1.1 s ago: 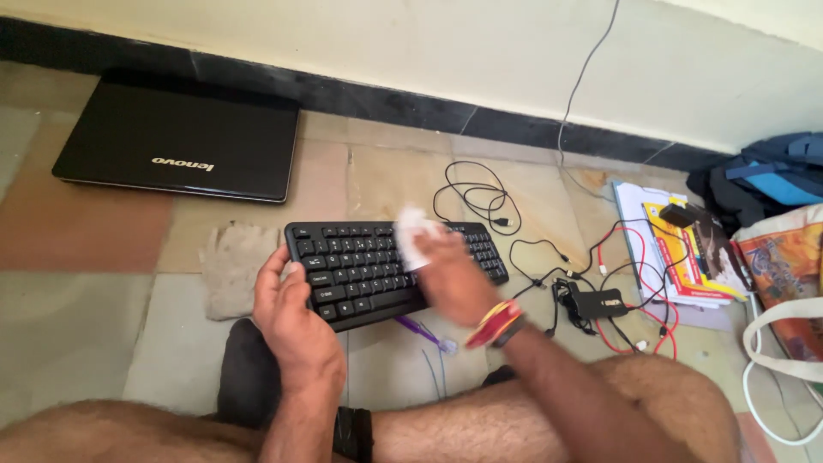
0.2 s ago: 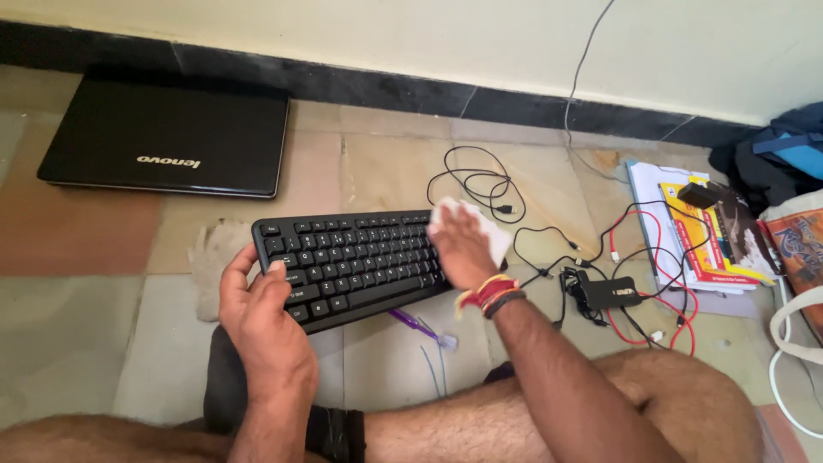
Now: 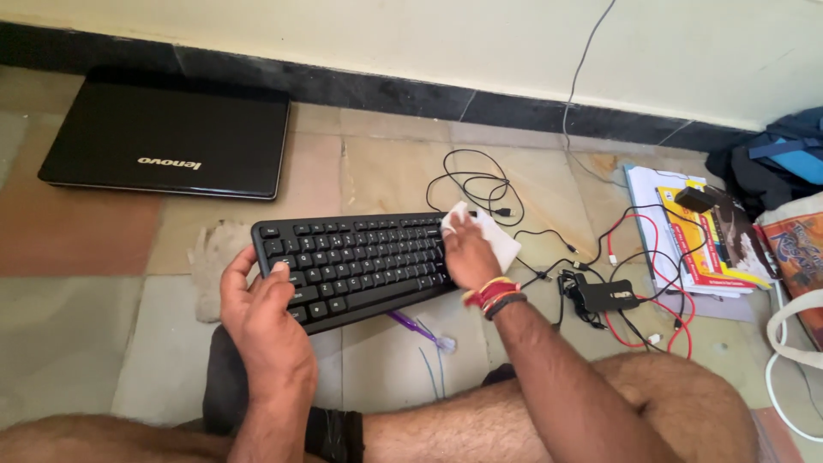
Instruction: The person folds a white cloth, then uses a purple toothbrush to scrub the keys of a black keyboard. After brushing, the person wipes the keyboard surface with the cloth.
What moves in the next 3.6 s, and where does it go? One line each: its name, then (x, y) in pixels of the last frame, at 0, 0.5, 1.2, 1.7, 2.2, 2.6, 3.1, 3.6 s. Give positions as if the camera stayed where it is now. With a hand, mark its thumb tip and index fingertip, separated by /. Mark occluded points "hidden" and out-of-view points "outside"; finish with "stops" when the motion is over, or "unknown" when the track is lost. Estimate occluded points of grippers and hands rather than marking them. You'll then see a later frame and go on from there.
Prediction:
white cloth: (482, 235) (488, 231) (473, 215) (484, 216) (488, 218) (442, 216) (361, 230) (384, 235)
left hand: (279, 272)/(258, 246) (281, 272)/(263, 244) (264, 258)/(286, 232) (277, 269)/(284, 242) (276, 269)/(282, 246) (273, 263)/(281, 238) (269, 265)/(285, 232) (267, 266)/(284, 235)
right hand: (446, 229)/(450, 212) (464, 232)/(471, 221) (463, 225)/(459, 221) (457, 220)/(461, 205) (463, 217)/(466, 204) (424, 234)/(419, 227) (388, 276)/(363, 247) (395, 286)/(366, 250)

